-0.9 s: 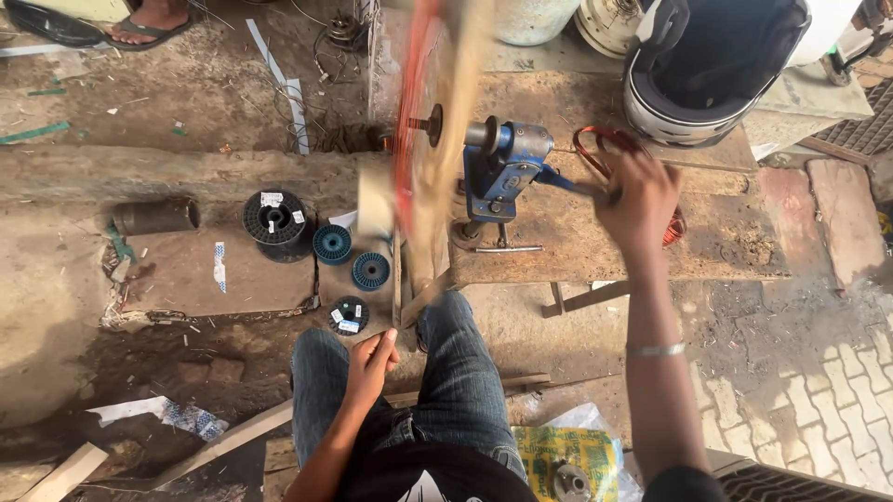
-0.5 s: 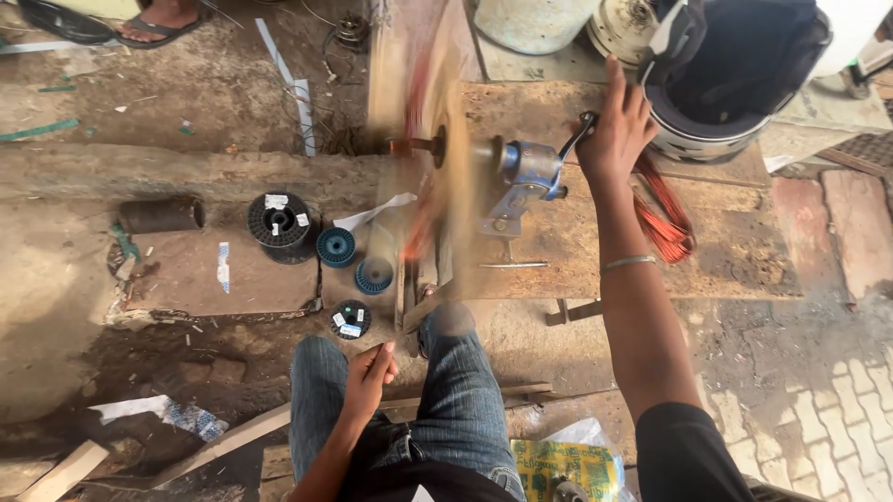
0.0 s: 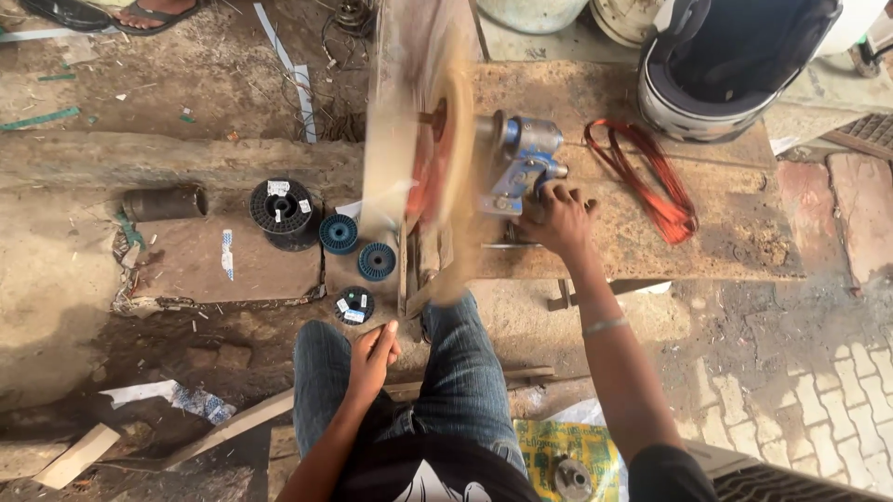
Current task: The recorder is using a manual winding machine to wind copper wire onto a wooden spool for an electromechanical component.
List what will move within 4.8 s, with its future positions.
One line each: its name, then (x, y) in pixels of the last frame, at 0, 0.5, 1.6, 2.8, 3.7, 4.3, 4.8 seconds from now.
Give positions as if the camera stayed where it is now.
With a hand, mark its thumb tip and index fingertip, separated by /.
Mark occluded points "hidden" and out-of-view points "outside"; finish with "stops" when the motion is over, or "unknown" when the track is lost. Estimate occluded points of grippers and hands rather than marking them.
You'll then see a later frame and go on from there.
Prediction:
blue metal crank handle: (539, 199) (583, 179) (552, 206) (538, 201) (566, 114) (548, 207) (579, 146)
wooden spool wound with copper wire: (433, 132) (432, 115) (432, 113) (423, 123) (435, 126) (433, 118) (431, 125)
right hand: (521, 224)/(540, 189) (605, 176)/(613, 174) (553, 233)/(560, 230) (521, 223)/(544, 214) (580, 129)/(589, 87) (549, 230)/(563, 226) (602, 103)/(621, 91)

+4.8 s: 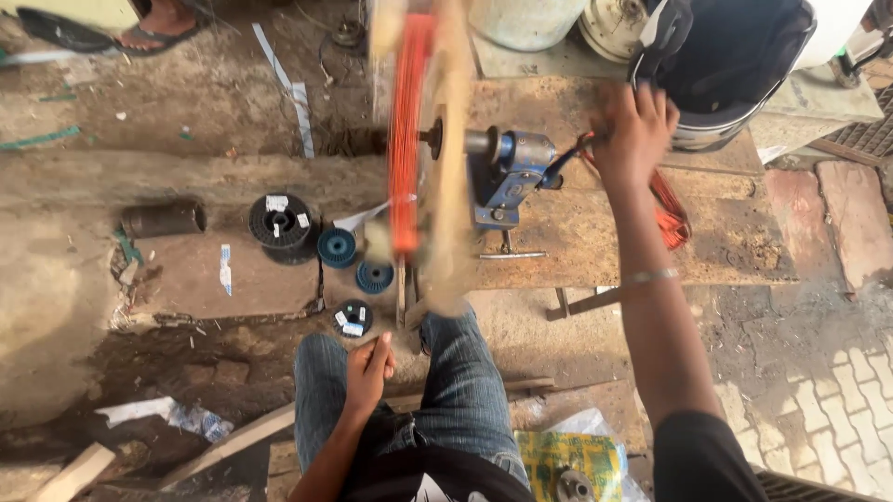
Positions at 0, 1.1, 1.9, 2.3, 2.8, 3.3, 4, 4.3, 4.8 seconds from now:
blue metal crank handle: (569, 156) (577, 187) (540, 195) (562, 208) (563, 135) (534, 199) (571, 143) (553, 176) (542, 216)
right hand: (591, 115)/(608, 103) (598, 173)/(607, 186) (535, 212)/(540, 212) (572, 222)/(582, 223) (563, 111)/(586, 69) (525, 225)/(536, 212) (582, 117)/(597, 99) (547, 180)/(560, 115) (536, 244)/(553, 242)

